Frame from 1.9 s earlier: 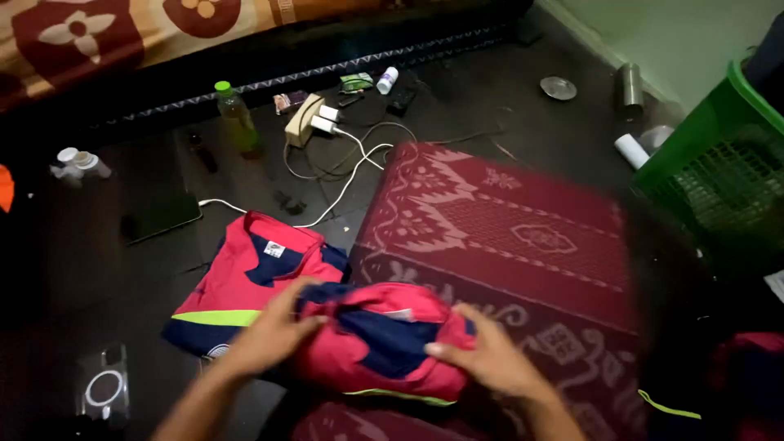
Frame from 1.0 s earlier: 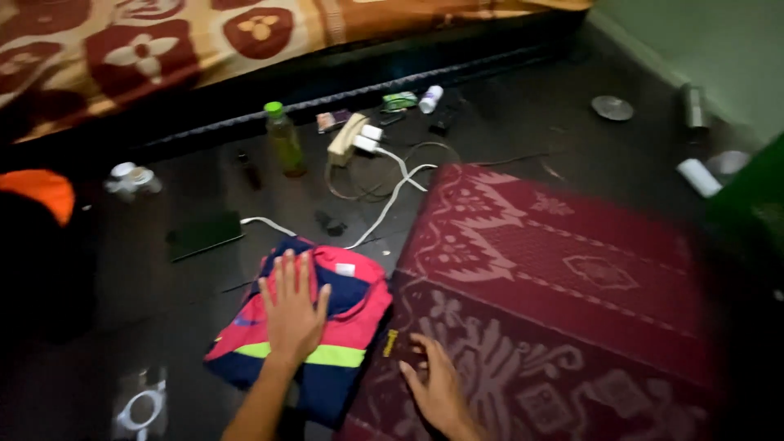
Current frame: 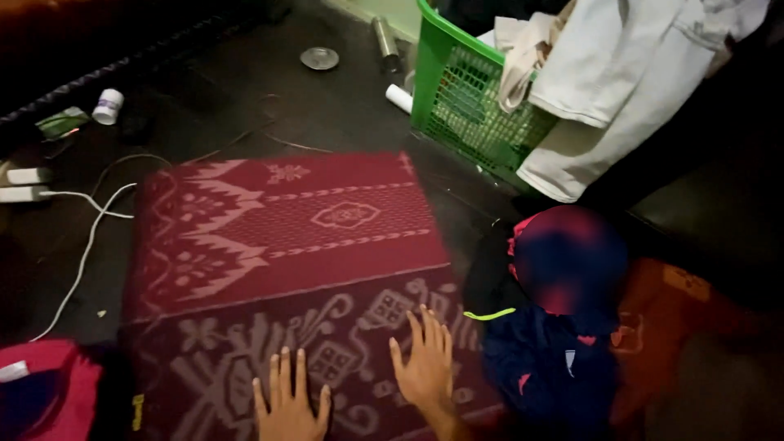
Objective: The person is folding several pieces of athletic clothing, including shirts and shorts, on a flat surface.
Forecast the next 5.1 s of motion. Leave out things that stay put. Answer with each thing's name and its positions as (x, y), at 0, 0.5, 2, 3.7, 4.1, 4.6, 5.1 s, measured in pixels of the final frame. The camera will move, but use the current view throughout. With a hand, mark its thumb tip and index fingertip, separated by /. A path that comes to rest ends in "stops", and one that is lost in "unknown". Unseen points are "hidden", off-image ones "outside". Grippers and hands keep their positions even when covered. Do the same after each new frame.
navy and pink jersey with large number 6: (566, 269) (566, 269) (566, 269) (359, 338) (346, 339) (335, 355) (350, 369)
left hand: (326, 385)/(299, 350) (329, 385)/(303, 351) (340, 393)/(316, 360) unknown
right hand: (393, 343)/(413, 313) (398, 343)/(418, 314) (408, 353)/(425, 322) (452, 355)/(466, 308) (568, 334)/(578, 299) (378, 363)/(379, 336) (438, 308)/(458, 328)

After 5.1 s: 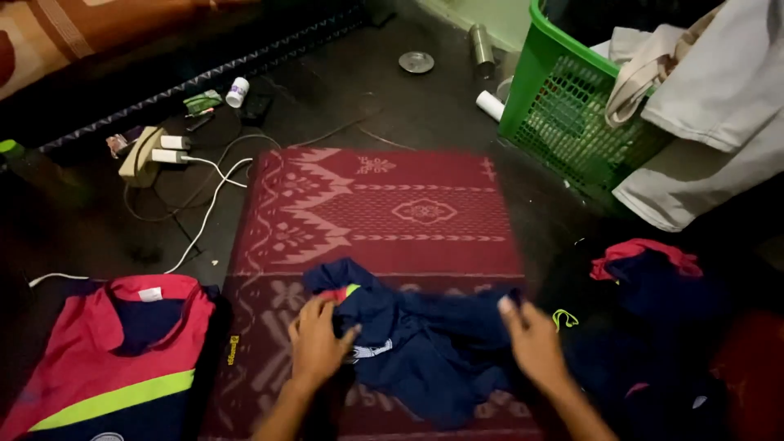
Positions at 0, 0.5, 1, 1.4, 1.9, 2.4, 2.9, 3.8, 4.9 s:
navy and pink jersey with large number 6: (410, 345) (466, 268) (435, 381) (418, 345) (437, 281) (430, 250) (402, 266) (393, 332) (391, 309)
left hand: (357, 322)/(328, 290) (276, 234)/(275, 245) (285, 423)/(294, 383) (242, 343)/(255, 302) (177, 260)/(160, 207) (150, 146)/(149, 117) unknown
right hand: (508, 302)/(524, 325) (701, 205)/(676, 205) (572, 425)/(570, 403) (599, 323)/(603, 307) (741, 254)/(731, 249) (701, 192)/(698, 174) (699, 338)/(660, 293) (585, 430)/(571, 416) (564, 371)/(564, 362)

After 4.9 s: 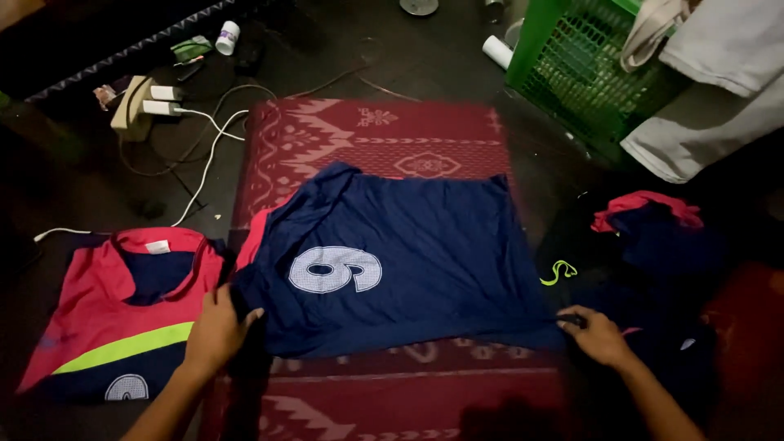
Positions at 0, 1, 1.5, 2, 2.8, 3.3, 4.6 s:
navy and pink jersey with large number 6: (392, 267) (406, 253) (406, 248) (407, 249) (414, 320) (414, 315) (411, 300)
left hand: (260, 311)/(227, 289) (221, 217)/(216, 217) (281, 260)/(253, 255) (241, 275)/(237, 273) (253, 355)/(233, 346) (296, 237)/(288, 239) (327, 188)/(307, 168)
right hand: (562, 324)/(562, 316) (563, 279)/(572, 277) (551, 314)/(576, 307) (578, 294)/(580, 290) (587, 346)/(593, 334) (453, 297)/(466, 266) (457, 304)/(467, 271)

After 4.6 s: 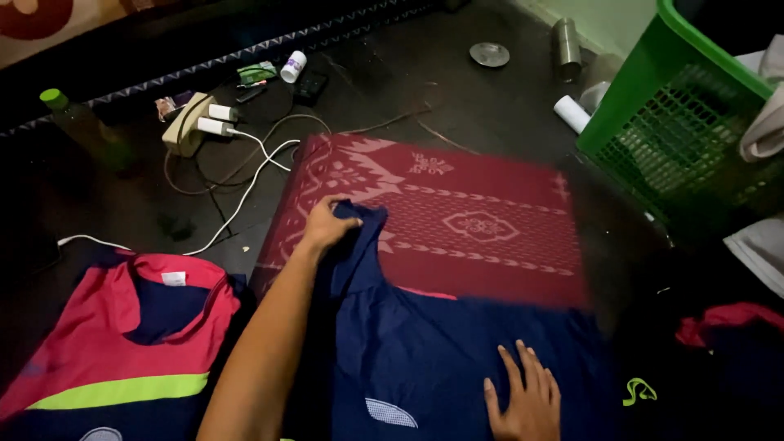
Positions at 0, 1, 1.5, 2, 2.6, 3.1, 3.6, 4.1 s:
navy and pink jersey with large number 6: (435, 367) (437, 371) (429, 367) (429, 375) (423, 383) (419, 391) stops
left hand: (361, 224)/(343, 199) (366, 220)/(367, 200) (368, 218)/(335, 191) (328, 255)/(297, 232) (292, 327)/(297, 307) (305, 320)/(303, 297) (261, 321)/(259, 315) (321, 311)/(319, 279)
right hand: (489, 383)/(505, 346) (486, 381)/(505, 346) (488, 379)/(507, 345) (489, 377)/(509, 344) (410, 365)/(414, 340) (331, 349)/(344, 333) (377, 344)/(399, 314) (498, 324)/(518, 301)

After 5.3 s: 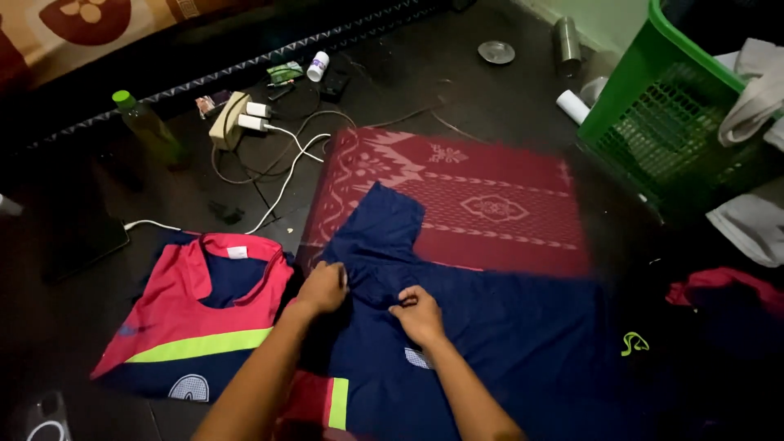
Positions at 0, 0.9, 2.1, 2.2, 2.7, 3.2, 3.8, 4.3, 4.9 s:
navy and pink jersey with large number 6: (459, 345) (460, 351) (459, 342) (460, 344) (458, 352) (456, 351) (463, 368) (456, 368) (460, 354)
left hand: (343, 288)/(339, 275) (339, 296)/(346, 286) (354, 281)/(338, 250) (356, 255)/(334, 229) (362, 224)/(352, 225) (361, 216)/(348, 210) (313, 351)/(320, 346) (317, 286)/(317, 275) (316, 265)/(317, 253)
right hand: (392, 309)/(402, 298) (399, 326)/(398, 308) (506, 305)/(509, 282) (550, 294)/(549, 268) (568, 307)/(571, 287) (581, 322)/(578, 306) (592, 370)/(592, 364) (591, 337)/(593, 315) (621, 328)/(618, 318)

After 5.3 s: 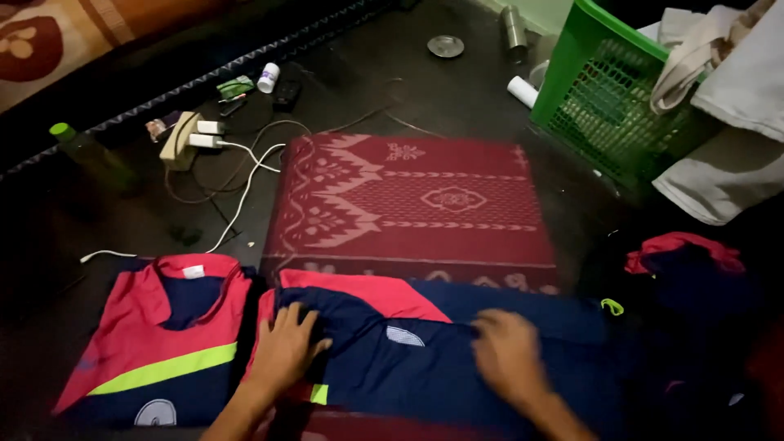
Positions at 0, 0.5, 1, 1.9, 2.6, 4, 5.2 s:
navy and pink jersey with large number 6: (435, 347) (445, 350) (441, 343) (441, 349) (449, 343) (418, 342) (426, 340)
left hand: (327, 341)/(317, 308) (322, 369)/(319, 325) (302, 350)/(305, 347) (301, 319)/(276, 307) (298, 339)/(296, 329) (348, 334)/(328, 302) (344, 338)/(323, 309)
right hand: (478, 343)/(478, 323) (353, 368)/(360, 332) (353, 377)/(346, 355) (356, 325)/(370, 305) (364, 345)/(379, 352) (547, 307)/(575, 284) (587, 290)/(598, 289)

